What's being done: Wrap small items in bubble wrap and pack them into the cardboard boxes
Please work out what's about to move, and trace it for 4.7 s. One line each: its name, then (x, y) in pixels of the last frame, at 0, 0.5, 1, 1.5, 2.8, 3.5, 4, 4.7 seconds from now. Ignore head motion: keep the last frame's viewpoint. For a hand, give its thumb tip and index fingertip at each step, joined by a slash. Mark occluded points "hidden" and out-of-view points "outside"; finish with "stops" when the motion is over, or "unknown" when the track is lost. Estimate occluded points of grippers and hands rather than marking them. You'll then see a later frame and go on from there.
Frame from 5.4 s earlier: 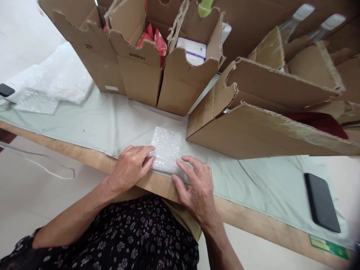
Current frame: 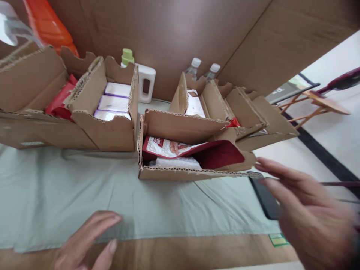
small bubble wrap bundle: (175, 163) (158, 176) (135, 193) (153, 207) (157, 170) (163, 164) (167, 161) (164, 135)
cardboard box with red and white pouch: (191, 152) (187, 159) (142, 205) (166, 208) (140, 181) (151, 174) (158, 167) (158, 142)
left hand: (112, 231)/(119, 212) (160, 187)/(145, 150) (103, 252)/(93, 213) (114, 268)/(97, 225) outside/(133, 253) outside/(162, 255) outside/(169, 251) (155, 224)/(165, 198)
right hand: (253, 180)/(254, 165) (205, 182)/(207, 168) (185, 236)/(188, 216) (194, 244)/(199, 225) (173, 149)/(174, 126) (173, 137)/(165, 121) (177, 133)/(167, 122) (168, 143)/(166, 140)

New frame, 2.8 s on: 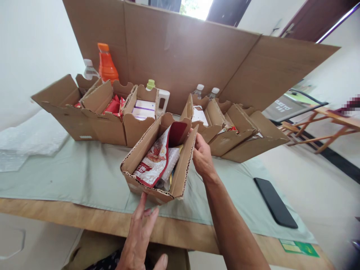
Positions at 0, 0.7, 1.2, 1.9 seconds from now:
small bubble wrap bundle: (171, 161) (176, 157) (179, 156) (176, 138)
cardboard box with red and white pouch: (161, 161) (167, 158) (172, 155) (172, 140)
left hand: (157, 242)/(156, 209) (169, 246)/(176, 213) (170, 243)/(181, 211) (169, 199)/(178, 176)
right hand: (184, 142)/(185, 128) (184, 134)/(179, 124) (187, 133)/(180, 126) (179, 144)/(178, 143)

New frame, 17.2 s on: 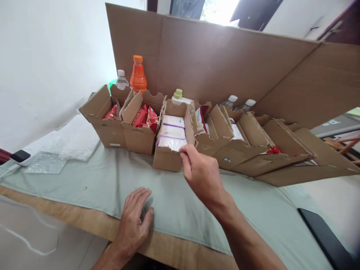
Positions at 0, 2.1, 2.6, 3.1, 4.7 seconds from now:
cardboard box with white and purple packs: (173, 138) (229, 171) stops
long bubble wrap strip: hidden (63, 153) (57, 148) (106, 252) (209, 232)
left hand: (147, 206)/(151, 193) (86, 151)/(83, 143) (65, 138)/(67, 138) (91, 225)/(92, 227) (174, 216)/(172, 213)

